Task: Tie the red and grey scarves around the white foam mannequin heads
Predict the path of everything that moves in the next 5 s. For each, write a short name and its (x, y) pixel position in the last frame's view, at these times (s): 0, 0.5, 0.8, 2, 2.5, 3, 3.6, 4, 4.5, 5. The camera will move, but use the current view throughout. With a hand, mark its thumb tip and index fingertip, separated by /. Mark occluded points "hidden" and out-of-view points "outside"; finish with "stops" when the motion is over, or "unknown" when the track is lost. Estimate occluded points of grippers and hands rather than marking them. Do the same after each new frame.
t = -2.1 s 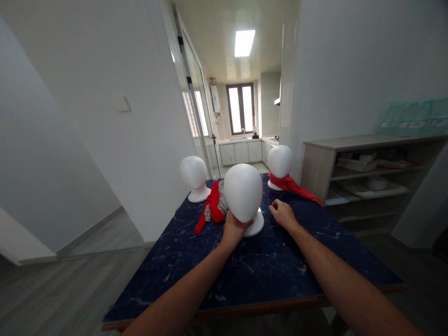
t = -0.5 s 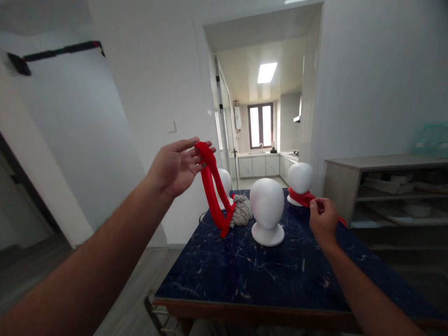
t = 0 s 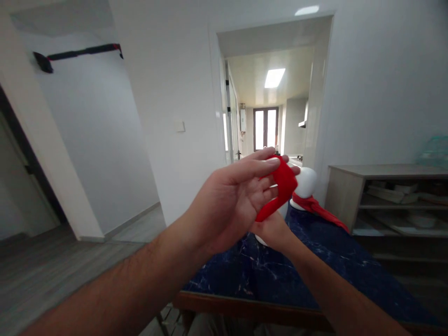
red scarf: (281, 187) (300, 202) (324, 190) (282, 243) (283, 245) (289, 252) (274, 244) (273, 242) (285, 252) (292, 243)
left hand: (275, 165)/(278, 145) (232, 145)/(240, 122) (234, 153)/(240, 140) (253, 237)/(258, 231) (273, 245)/(275, 234) (280, 241)/(275, 231) (272, 235)/(272, 233) (273, 235)/(274, 233) (273, 236)/(273, 234) (266, 245)/(262, 226)

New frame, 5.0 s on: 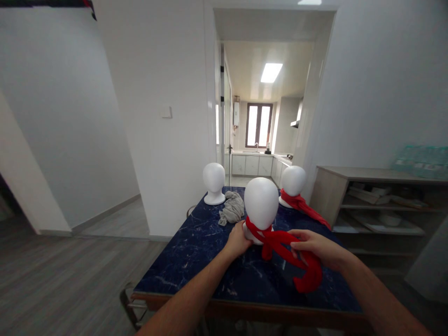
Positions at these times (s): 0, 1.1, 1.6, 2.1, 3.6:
white foam mannequin head: (260, 208) (260, 208) (260, 208) (275, 206) (306, 202)
red scarf: (280, 243) (301, 233) (308, 240) (310, 238) (312, 223)
right hand: (289, 245)/(282, 241) (339, 235)/(331, 233) (260, 231)/(264, 213) (273, 221)/(280, 206) (303, 232)/(311, 237)

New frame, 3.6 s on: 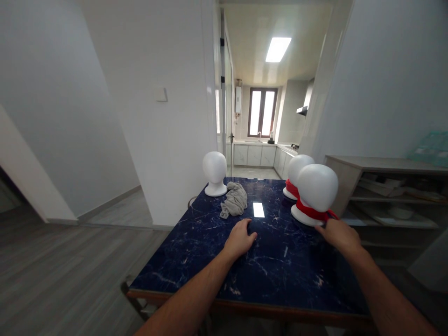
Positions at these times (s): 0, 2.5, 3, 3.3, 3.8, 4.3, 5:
white foam mannequin head: (215, 173) (256, 207) stops
grey scarf: (234, 200) (234, 200) (237, 197) (224, 210) (218, 209) (198, 229) (178, 295)
left hand: (255, 234)/(252, 220) (239, 231)/(233, 210) (234, 212)/(237, 211) (208, 204)/(212, 203) (198, 183)/(203, 184) (194, 188)/(205, 169) (151, 217)/(182, 197)
right hand: (310, 226)/(319, 231) (278, 217)/(277, 217) (277, 216)/(276, 216) (275, 216)/(275, 216) (278, 218)/(277, 218) (288, 215)/(283, 212) (241, 192)/(246, 192)

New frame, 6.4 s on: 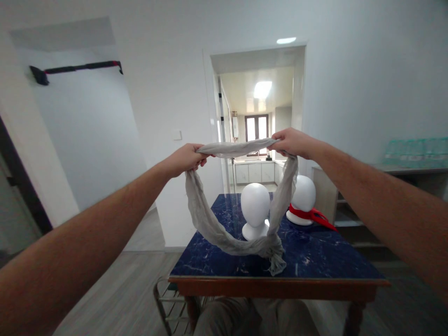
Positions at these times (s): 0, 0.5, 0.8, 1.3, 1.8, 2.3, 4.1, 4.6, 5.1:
grey scarf: (238, 243) (239, 253) (241, 229) (252, 232) (274, 196) (300, 187) (267, 250) (268, 256) (265, 249)
left hand: (210, 158)/(211, 160) (218, 189)/(221, 188) (242, 208)/(251, 196) (256, 174)/(264, 174) (213, 132)/(222, 132) (212, 158)/(217, 157) (264, 233)/(264, 224) (263, 240)/(262, 234) (253, 234)/(252, 228)
right hand: (266, 151)/(273, 151) (261, 164)/(262, 165) (249, 177)/(252, 178) (262, 222)/(251, 215) (281, 216)/(278, 213) (299, 175)/(302, 183) (267, 229)/(267, 230) (264, 236)/(261, 234) (272, 231)/(266, 228)

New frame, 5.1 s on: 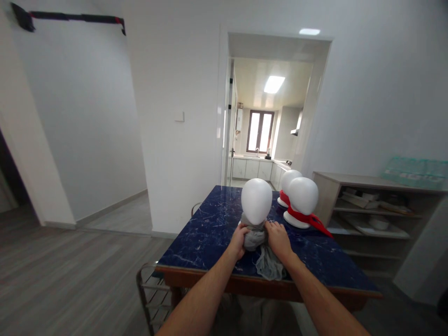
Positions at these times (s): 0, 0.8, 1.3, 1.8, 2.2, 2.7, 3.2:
grey scarf: (262, 248) (263, 245) (268, 240) (271, 233) (277, 227) (284, 237) (294, 241)
left hand: (251, 232)/(250, 225) (252, 226)/(250, 224) (252, 228)/(250, 225) (251, 227)/(249, 224) (252, 228)/(250, 225) (251, 228)/(247, 223) (254, 242)/(246, 216)
right hand: (270, 231)/(264, 227) (267, 238)/(264, 238) (275, 230)/(272, 235) (292, 226)/(290, 223) (287, 217)/(284, 218) (300, 234)/(291, 225) (330, 257)/(325, 255)

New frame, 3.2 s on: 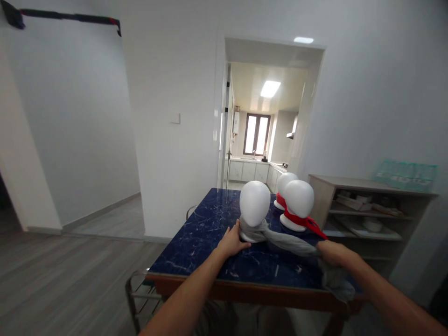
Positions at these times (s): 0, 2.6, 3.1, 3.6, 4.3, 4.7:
white foam mannequin head: (254, 210) (298, 221) (310, 225) (323, 229) stops
grey scarf: (290, 245) (317, 246) (316, 247) (315, 248) (325, 254) (325, 254)
left hand: (250, 246)/(241, 220) (249, 241)/(249, 225) (248, 240)/(248, 226) (248, 240)/(247, 227) (249, 241)/(249, 237) (250, 242)/(250, 238)
right hand: (326, 261)/(321, 259) (289, 234)/(297, 228) unknown

